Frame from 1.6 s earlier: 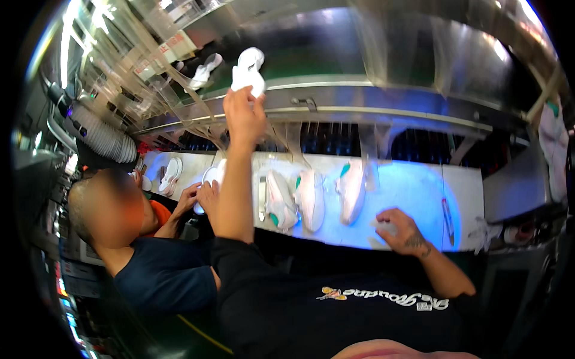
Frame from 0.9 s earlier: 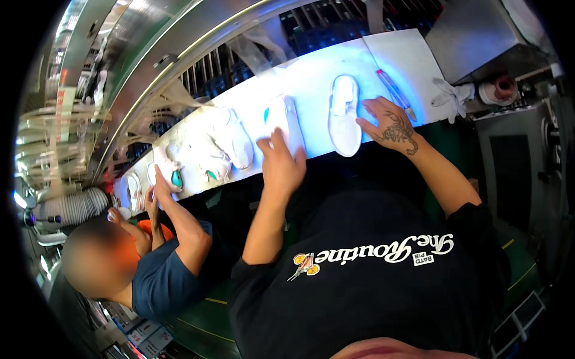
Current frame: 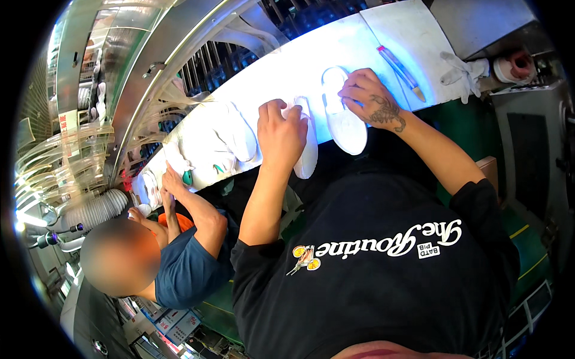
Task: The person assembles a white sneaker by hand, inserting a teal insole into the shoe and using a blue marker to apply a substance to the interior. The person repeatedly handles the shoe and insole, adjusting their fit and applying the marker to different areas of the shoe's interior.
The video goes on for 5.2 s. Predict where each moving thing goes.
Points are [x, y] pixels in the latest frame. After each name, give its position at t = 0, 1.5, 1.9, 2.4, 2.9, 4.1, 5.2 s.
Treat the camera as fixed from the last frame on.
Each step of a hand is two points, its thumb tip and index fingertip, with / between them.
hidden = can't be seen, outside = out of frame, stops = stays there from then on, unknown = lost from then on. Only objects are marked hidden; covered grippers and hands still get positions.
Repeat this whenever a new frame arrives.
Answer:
white shoe sole: [343, 112] [337, 129] [339, 129] [340, 130] [339, 129] [343, 130] [336, 131]
left hand: [304, 123]/[298, 115] [315, 122]/[315, 115] [317, 120]/[316, 114] [319, 118]/[317, 112] [317, 117]/[318, 112] [321, 115]/[323, 111] [316, 114]/[318, 109]
right hand: [348, 102]/[345, 96] [330, 118]/[329, 110] [342, 119]/[339, 111] [338, 117]/[336, 111] [333, 116]/[335, 110] stops

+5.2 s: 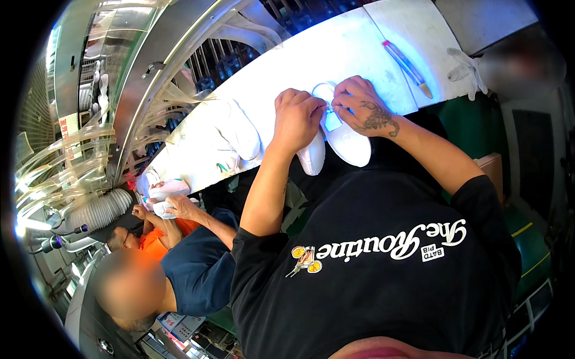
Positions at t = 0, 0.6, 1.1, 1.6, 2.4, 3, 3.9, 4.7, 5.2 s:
white shoe sole: [341, 127] [342, 127] [347, 128] [351, 125] [343, 162] [363, 180] [354, 171] [363, 153] [373, 144]
white sneaker upper with teal heel patch: [310, 136] [309, 136] [315, 132] [313, 134] [327, 132] [350, 146] [354, 143] [359, 120] [364, 119]
left hand: [320, 110]/[322, 106] [321, 113]/[322, 108] [329, 118]/[330, 109] [335, 114]/[331, 99] [326, 155]/[325, 128] [360, 180]/[345, 172] [365, 172]/[346, 154] [370, 166]/[348, 157] [376, 150]/[353, 139]
right hand: [338, 110]/[337, 106] [337, 111]/[337, 106] [344, 105]/[344, 100] [350, 106]/[347, 95] [356, 149]/[346, 138] [367, 177]/[369, 167] [370, 160]/[363, 130] [373, 150]/[367, 119] [375, 144]/[369, 117]

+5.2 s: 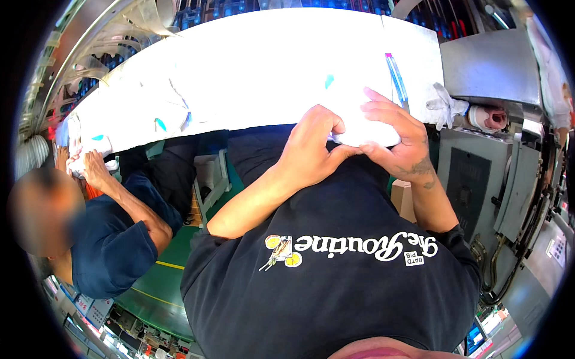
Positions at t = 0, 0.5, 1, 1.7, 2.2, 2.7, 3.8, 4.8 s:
white shoe sole: [359, 142] [362, 132] [348, 137] [326, 147] [328, 143] [299, 131] [266, 116] [293, 109]
white sneaker upper with teal heel patch: [358, 114] [362, 108] [381, 113] [330, 118] [322, 117] [301, 104] [279, 91] [298, 85]
left hand: [353, 148]/[338, 131] [353, 133]/[340, 111] [370, 130]/[383, 92] [330, 152]/[323, 112] [324, 155]/[315, 117] [304, 134]/[286, 103] [273, 117]/[252, 89] [289, 102]/[281, 85]
right hand: [365, 142]/[367, 115] [370, 133]/[373, 108] [375, 138]/[399, 105] [322, 158]/[339, 139] [325, 152]/[336, 127] [302, 138]/[318, 108] [294, 117]/[311, 88] [295, 109]/[317, 72]

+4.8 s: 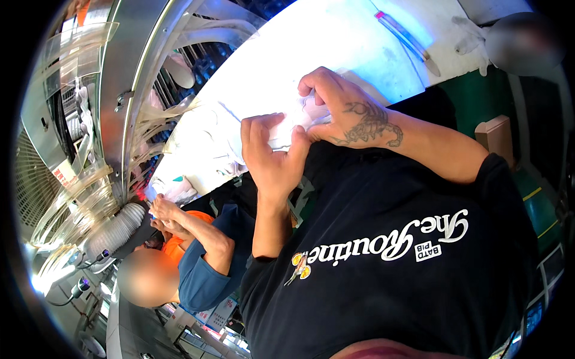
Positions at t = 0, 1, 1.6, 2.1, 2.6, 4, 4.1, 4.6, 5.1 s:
white shoe sole: [301, 136] hidden [352, 128] [341, 126] [339, 131] [334, 151] [336, 151] [330, 162] [338, 150]
white sneaker upper with teal heel patch: [295, 112] [291, 97] [343, 80] [329, 75] [322, 85] [309, 106] [308, 110] [302, 126] [310, 111]
left hand: [295, 130]/[279, 120] [292, 99]/[260, 93] [354, 156]/[342, 143] [343, 168]/[335, 159] [349, 159]/[326, 133] [339, 164]/[325, 140] [338, 167]/[324, 146] [330, 187]/[319, 157] [332, 184]/[335, 159]
right hand: [305, 132]/[303, 92] [313, 114]/[320, 81] [315, 64]/[315, 58] [300, 63]/[305, 57] [294, 80]/[300, 66] [281, 109]/[287, 84] [281, 113]/[285, 89] [279, 130]/[283, 102] [283, 111]/[288, 89]

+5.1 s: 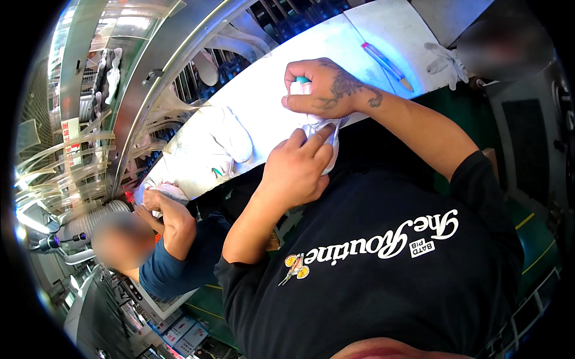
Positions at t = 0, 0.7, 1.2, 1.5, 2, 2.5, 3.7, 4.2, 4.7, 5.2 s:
white shoe sole: [327, 140] [326, 138] [321, 137] [324, 146] [329, 147] [337, 158] [329, 160] hidden hidden hidden
white sneaker upper with teal heel patch: [307, 106] [301, 107] [299, 101] [299, 112] [316, 121] [333, 137] [326, 149] [326, 151] [318, 156] [318, 132]
left hand: [320, 174]/[324, 149] [318, 175]/[319, 149] [319, 172]/[311, 150] [320, 167]/[311, 143] [329, 157]/[313, 133] [348, 170]/[331, 145] [335, 167]/[318, 149] [337, 164]/[314, 152] [330, 173]/[293, 136] [327, 153]/[300, 120]
right hand: [286, 102]/[293, 88] [281, 105]/[286, 88] [278, 97]/[286, 84] [279, 109]/[285, 92] [296, 109]/[299, 106] [352, 165]/[341, 135] [338, 167]/[319, 133] [334, 165]/[329, 135] [335, 169]/[313, 128] [332, 146]/[298, 92]

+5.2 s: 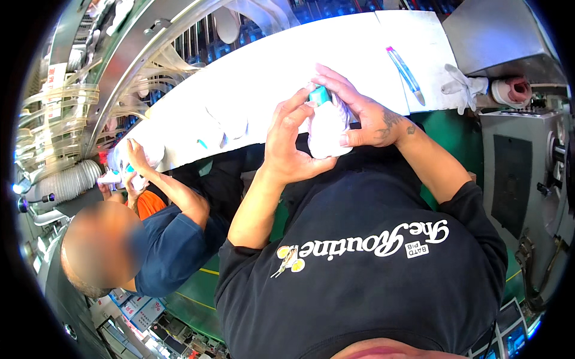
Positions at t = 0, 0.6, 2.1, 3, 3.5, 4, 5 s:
white sneaker upper with teal heel patch: [329, 124] [339, 122] [284, 115] [284, 119] [282, 121] [282, 122] [288, 120]
left hand: [331, 147]/[316, 108] [337, 144]/[331, 101] [288, 145]/[269, 115] [288, 141]/[276, 111] [283, 142]/[274, 113] [285, 144]/[274, 114] [285, 147]/[281, 118]
right hand: [340, 141]/[317, 78] [339, 142]/[325, 77] [301, 129]/[301, 87] [305, 130]/[313, 117] [310, 131]/[314, 117] [307, 135]/[310, 120] [308, 135]/[302, 93]

